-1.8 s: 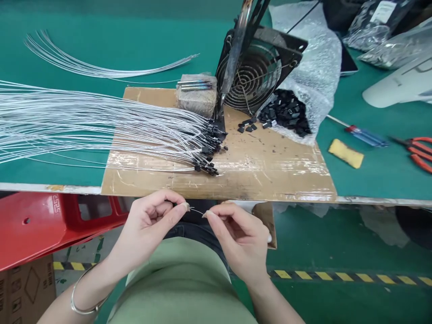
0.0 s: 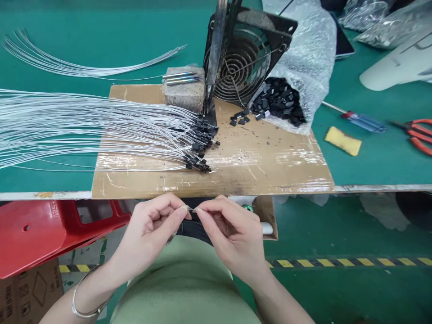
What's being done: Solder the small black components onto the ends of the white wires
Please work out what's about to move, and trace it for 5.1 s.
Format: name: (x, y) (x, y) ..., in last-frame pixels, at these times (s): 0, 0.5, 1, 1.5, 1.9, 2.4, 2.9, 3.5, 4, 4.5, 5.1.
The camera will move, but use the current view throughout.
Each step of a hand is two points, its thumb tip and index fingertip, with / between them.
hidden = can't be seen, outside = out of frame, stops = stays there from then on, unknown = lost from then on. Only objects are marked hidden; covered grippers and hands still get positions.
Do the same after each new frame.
thin silver solder wire: (192, 211) (193, 214) (196, 217) (199, 218) (198, 215) (193, 208) (200, 213) (199, 217) (203, 217) (206, 217) (210, 220)
left hand: (190, 207)/(186, 223) (190, 209)/(187, 219) (193, 212)/(189, 223) (199, 215)/(193, 228) (198, 212)/(191, 227) (192, 200)/(187, 215) (199, 211)/(195, 227) (201, 208)/(194, 226) (204, 211)/(197, 229) (205, 213)/(199, 229) unknown
right hand: (199, 213)/(195, 219) (198, 215)/(198, 225) (199, 215)/(202, 227) (199, 217)/(204, 233) (201, 214)/(204, 230) (201, 215)/(195, 209) (199, 218)/(205, 233) (206, 223)/(196, 220) (211, 229)/(199, 223) (220, 234)/(205, 228) (211, 218)/(221, 236)

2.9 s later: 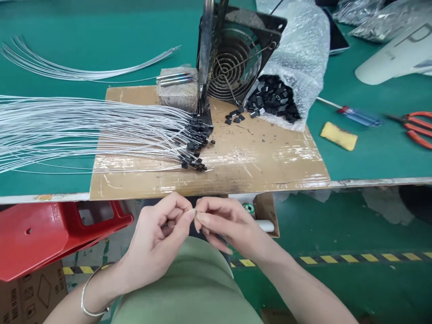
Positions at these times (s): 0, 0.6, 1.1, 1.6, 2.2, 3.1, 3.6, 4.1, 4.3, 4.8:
thin silver solder wire: (195, 212) (195, 216) (199, 216) (201, 215) (204, 218) (199, 211) (200, 210) (201, 213) (204, 216) (200, 216)
right hand: (193, 217)/(200, 231) (202, 221)/(192, 219) (206, 228)/(195, 221) (214, 232)/(201, 226) (205, 216)/(215, 234) (212, 229)/(197, 218) (211, 216)/(205, 230) (203, 214)/(212, 229) (202, 215)/(215, 231) (212, 225)/(202, 231)

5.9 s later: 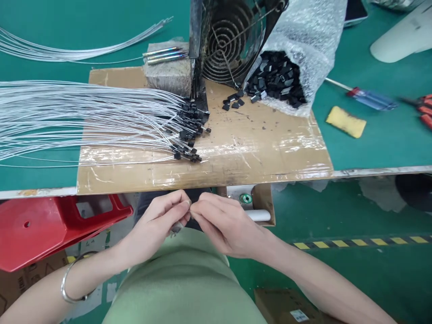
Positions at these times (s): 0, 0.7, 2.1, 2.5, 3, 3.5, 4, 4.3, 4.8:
thin silver solder wire: (190, 207) (194, 214) (193, 207) (198, 216) (205, 213) (222, 248) (249, 308) (256, 309) (373, 173)
left hand: (192, 199)/(182, 221) (184, 213)/(194, 224) (188, 207)/(189, 220) (185, 219)/(196, 230) (170, 219)/(179, 222) (178, 246)/(173, 248) (229, 298)/(215, 306) (205, 284)/(191, 290) (83, 56)/(84, 64)
right hand: (198, 214)/(197, 228) (193, 209)/(204, 225) (200, 212)/(200, 228) (201, 215)/(209, 238) (249, 247)/(231, 251) (325, 229)/(254, 228) outside outside outside/(291, 162)

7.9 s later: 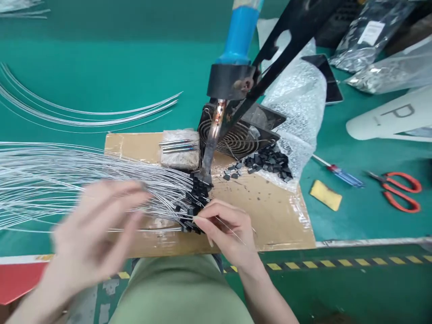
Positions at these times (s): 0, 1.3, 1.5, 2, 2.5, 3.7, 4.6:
thin silver solder wire: (228, 229) (237, 220) (236, 224) (239, 225) stops
left hand: (147, 220)/(165, 206) (189, 203)/(187, 209) (192, 203)/(191, 209) (189, 204)/(190, 213) (189, 205)/(188, 216) (187, 204)/(187, 212) (189, 206)/(190, 212)
right hand: (195, 218)/(197, 229) (229, 201)/(207, 203) (206, 204)/(198, 200) (202, 205)/(198, 203) (205, 203)/(201, 208) (206, 202)/(201, 203) (204, 205)/(202, 206)

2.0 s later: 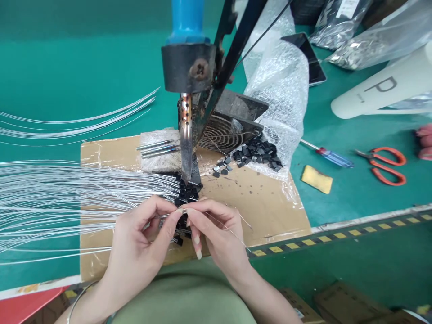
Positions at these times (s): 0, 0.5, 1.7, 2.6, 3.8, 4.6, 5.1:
thin silver solder wire: (229, 231) (230, 226) (228, 229) (229, 228) (232, 227) (248, 225) (243, 225)
left hand: (176, 212)/(178, 222) (177, 214)/(177, 225) (174, 212)/(176, 220) (176, 214)/(178, 221) (177, 212)/(179, 218) (173, 210)/(176, 211) (174, 211)/(176, 214)
right hand: (189, 213)/(184, 212) (191, 212)/(188, 217) (191, 210)/(187, 211) (191, 213)/(188, 215) (192, 210)/(189, 215) (218, 179)/(219, 175) (215, 177)/(218, 178)

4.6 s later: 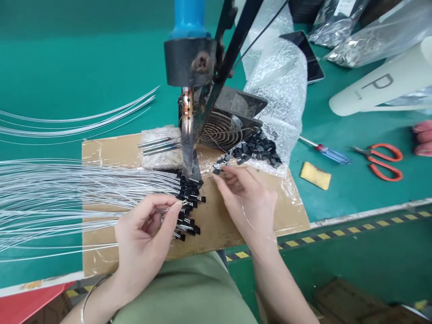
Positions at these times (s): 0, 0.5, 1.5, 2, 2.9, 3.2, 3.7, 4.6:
thin silver solder wire: (248, 221) (243, 221) (248, 224) (249, 220) (235, 223) (235, 223) (232, 239) (232, 223)
white wire lead: (95, 212) (95, 214) (93, 213) (92, 213) (97, 211) (98, 210) (98, 206) (99, 194)
small black component: (217, 171) (214, 172) (213, 181) (219, 184) (189, 207) (190, 207) (187, 199) (185, 182)
left hand: (175, 207)/(177, 207) (175, 207)/(177, 211) (171, 205)/(172, 208) (175, 206)/(175, 209) (183, 210)/(185, 218) (183, 209)/(185, 216) (185, 201)/(184, 207) (182, 182)/(182, 188)
right hand: (218, 176)/(219, 172) (216, 174)/(218, 175) (217, 183)/(216, 183) (220, 185)/(216, 183) (192, 203)/(193, 204) (192, 203)/(191, 206) (207, 209)/(202, 192) (202, 192)/(208, 203)

